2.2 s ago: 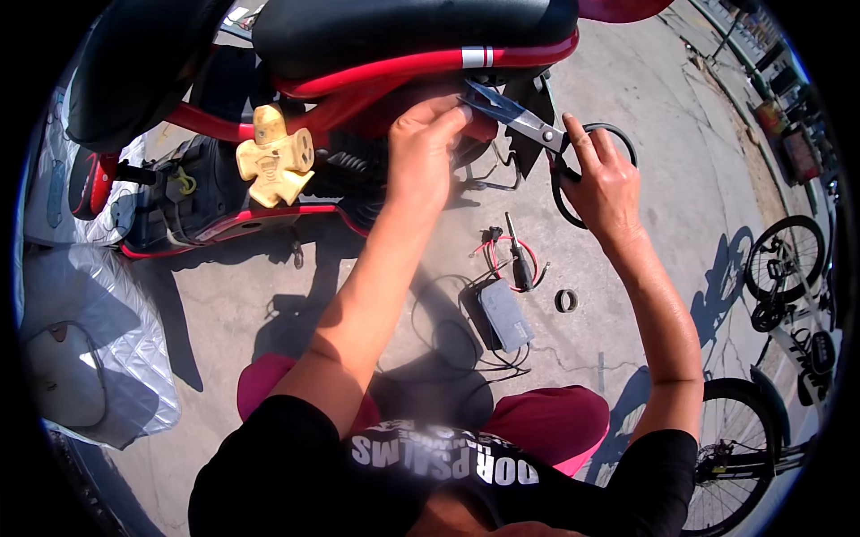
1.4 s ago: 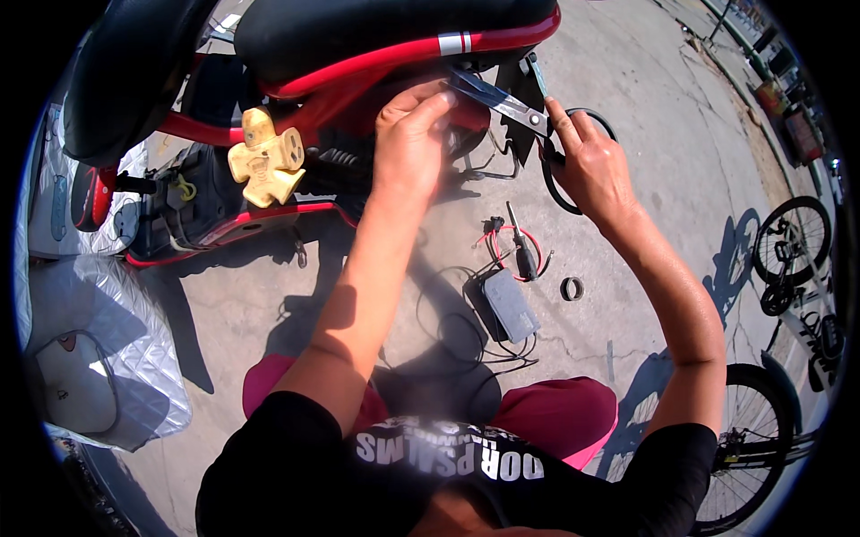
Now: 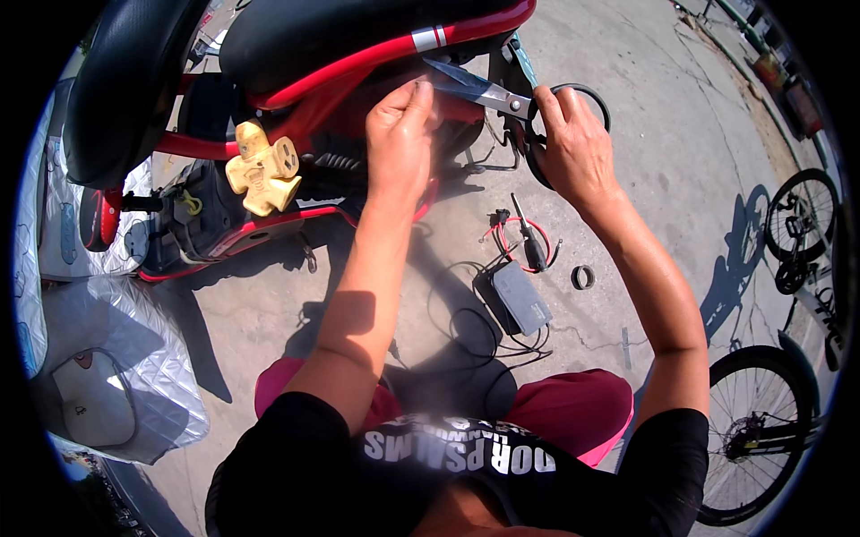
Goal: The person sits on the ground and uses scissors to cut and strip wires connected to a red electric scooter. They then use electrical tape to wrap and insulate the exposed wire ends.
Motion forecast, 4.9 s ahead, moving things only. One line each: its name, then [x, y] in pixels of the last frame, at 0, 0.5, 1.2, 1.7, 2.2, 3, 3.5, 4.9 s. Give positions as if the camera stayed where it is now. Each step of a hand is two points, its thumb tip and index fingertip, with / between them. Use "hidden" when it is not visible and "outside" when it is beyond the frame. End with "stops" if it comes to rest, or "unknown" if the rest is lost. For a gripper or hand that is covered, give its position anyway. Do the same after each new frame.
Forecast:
large black-handled scissors: [519, 106] [518, 101] [520, 102] [520, 105] [521, 103] [522, 116] [504, 171] [488, 179]
right hand: [537, 123]/[541, 96] [535, 116]/[540, 92] [540, 115]/[543, 90] [533, 123]/[541, 92] [538, 116]/[544, 88] [546, 139]/[546, 98] [496, 182]/[479, 204] [491, 177]/[447, 222]

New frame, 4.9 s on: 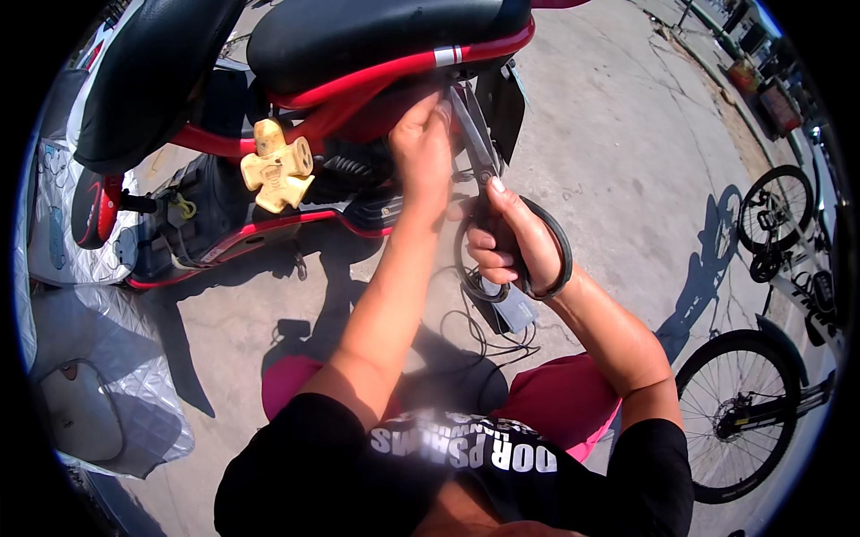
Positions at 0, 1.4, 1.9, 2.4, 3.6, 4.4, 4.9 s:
large black-handled scissors: [489, 181] [478, 188] [482, 179] [550, 237] [566, 282] stops
thin red and black scooter wires: hidden hidden hidden hidden [455, 93] [450, 96] [457, 127]
left hand: [444, 106]/[450, 89] [447, 104]/[451, 88] [449, 104]/[453, 92] [437, 90]/[452, 91] [438, 90]/[445, 92] [448, 86]/[459, 92] [453, 87]/[460, 87]
right hand: [496, 179]/[455, 219] [479, 173]/[474, 219] [476, 178]/[471, 212] [549, 241]/[556, 242] [458, 88]/[453, 97] [454, 111]/[457, 108] [468, 165]/[479, 163]

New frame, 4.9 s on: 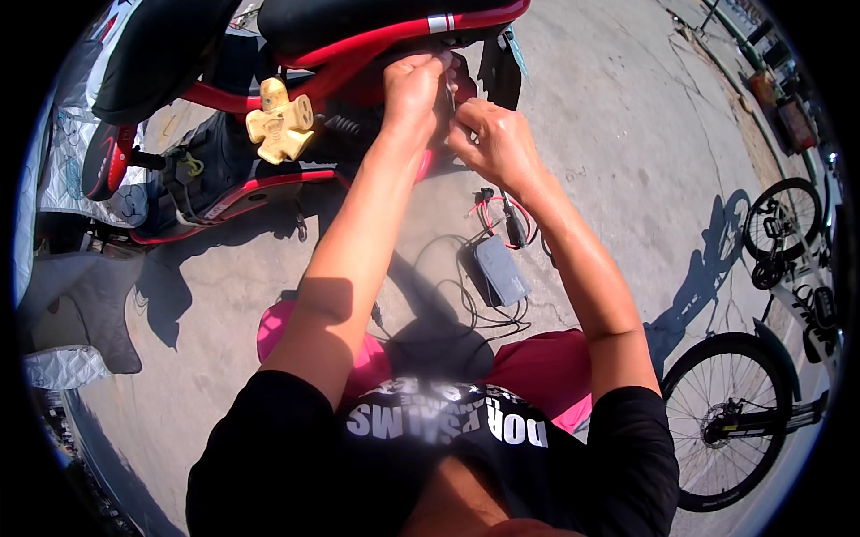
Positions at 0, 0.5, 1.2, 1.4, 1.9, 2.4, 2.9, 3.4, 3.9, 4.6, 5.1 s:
large black-handled scissors: [536, 227] [536, 227] [536, 227] [542, 226] [548, 225] [550, 225] [550, 228] [562, 199] [499, 153] [466, 91] [484, 124]
thin red and black scooter wires: [451, 91] [457, 86] [443, 77] [448, 84] [456, 97] [435, 92] [423, 95] [433, 90] [439, 87] [458, 97] [442, 92]
left hand: [450, 54]/[458, 55] [453, 78]/[469, 88] [438, 72]/[449, 78] [446, 72]/[452, 72] [449, 72]/[458, 77] [425, 97]/[440, 99] [416, 104]/[423, 101] [425, 105]/[434, 103] [429, 112]/[429, 102] [443, 99]/[449, 98] [428, 107]/[440, 99]
right hand: [460, 127]/[471, 126] [478, 106]/[489, 109] [442, 92]/[448, 114] [446, 107]/[461, 119] [461, 160]/[479, 163] [559, 239]/[559, 229] [556, 244]/[559, 243] [559, 220]/[567, 199] [489, 170]/[501, 153] [456, 96]/[472, 76] [482, 138]/[498, 117]

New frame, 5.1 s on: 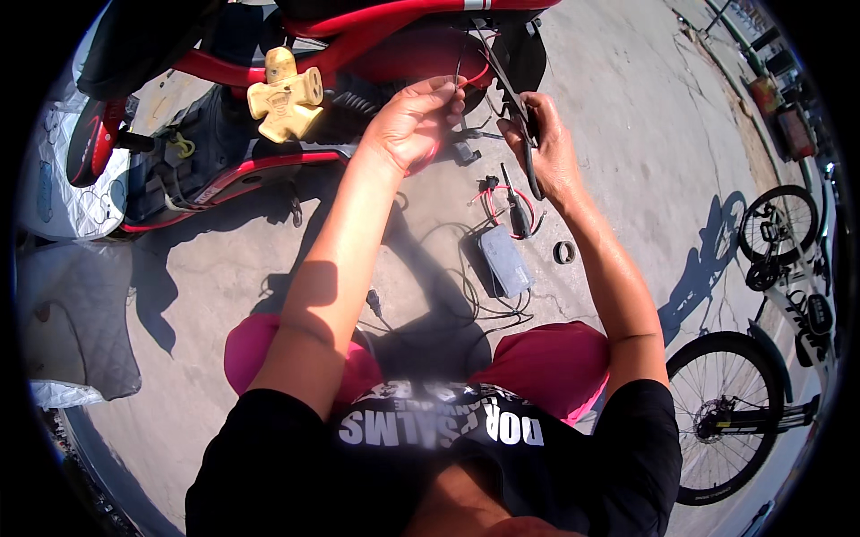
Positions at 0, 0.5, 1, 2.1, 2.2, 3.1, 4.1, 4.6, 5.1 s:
large black-handled scissors: [519, 110] [524, 151] [534, 140] [524, 124] [524, 123] [515, 110] [500, 54] [559, 81] [558, 94]
thin red and black scooter wires: [462, 74] [460, 71] [462, 74] [477, 68] [476, 69] [487, 78] [461, 78] [530, 85] [533, 39]
left hand: [447, 89]/[459, 81] [445, 79]/[456, 82] [448, 79]/[459, 82] [453, 74]/[470, 87] [455, 76]/[473, 87] [461, 83]/[474, 93] [457, 84]/[462, 78] [508, 91]/[531, 82] [522, 43]/[524, 43]
right hand: [501, 124]/[518, 104] [497, 163]/[504, 146] [493, 151]/[507, 121] [520, 145]/[530, 121] [520, 139]/[529, 114] [506, 127]/[519, 98] [459, 58]/[484, 51] [530, 91]/[528, 83] [540, 106]/[563, 94]

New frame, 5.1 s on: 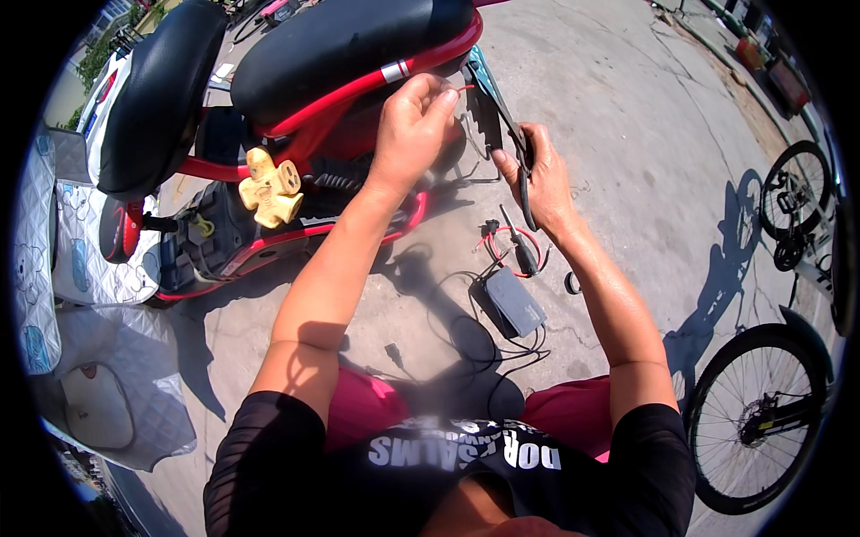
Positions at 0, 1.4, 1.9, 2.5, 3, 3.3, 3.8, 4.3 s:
large black-handled scissors: [511, 132] [484, 128] [459, 146] [471, 145] [476, 138] [477, 151] [476, 153] [549, 136]
thin red and black scooter wires: [462, 89] [448, 93] [443, 92] [444, 80] [460, 90] [459, 90] [455, 89] [439, 92]
left hand: [452, 96]/[456, 95] [432, 106]/[454, 101] [427, 98]/[434, 102] [429, 94]/[436, 92] [445, 100]/[452, 102] [452, 99]/[450, 103] [443, 102]/[452, 107] [426, 116]/[440, 109]
right hand: [489, 150]/[516, 130] [476, 145]/[489, 121] [442, 156]/[443, 167] [451, 156]/[458, 148] [465, 151]/[483, 139] [461, 154]/[459, 171] [460, 156]/[460, 165] [531, 141]/[531, 149]

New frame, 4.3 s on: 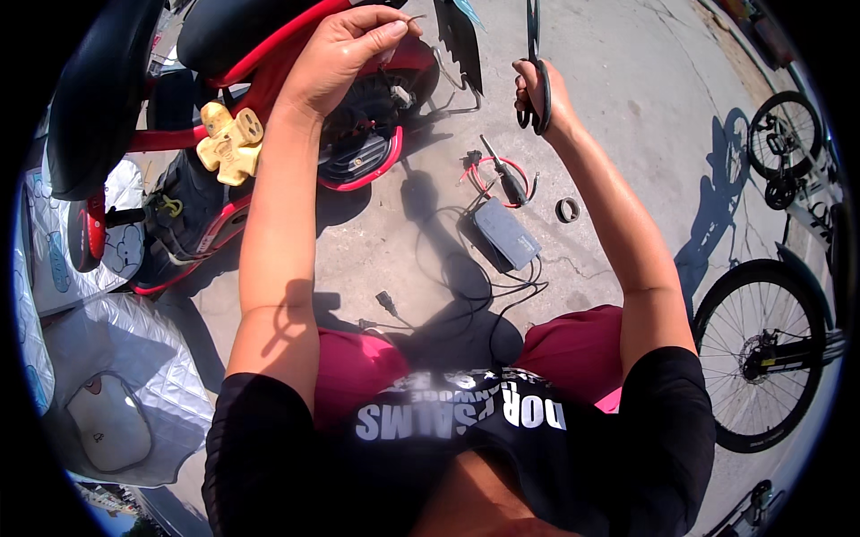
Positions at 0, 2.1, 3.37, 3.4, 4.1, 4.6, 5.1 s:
large black-handled scissors: [533, 56] [581, 220] [581, 220] [581, 220] [589, 225] [605, 249] [584, 240]
red and black cable with socket: [494, 176] [494, 176] [509, 176] [510, 176] [545, 146] [500, 147] [503, 143]
thin black cable with connector: hidden [585, 192] [598, 187] [602, 201] stops
left hand: [398, 34]/[414, 26] [415, 23]/[417, 19] [479, 194]/[481, 190] [478, 195]/[480, 191] [498, 158]/[504, 160] [475, 158]/[487, 161] [479, 151]/[483, 152]
right hand: [515, 62]/[514, 71] [615, 176]/[618, 159] [621, 220]/[623, 214] [625, 215]/[630, 207] [591, 254]/[605, 230] [604, 250]/[613, 242] [585, 260]/[583, 249]

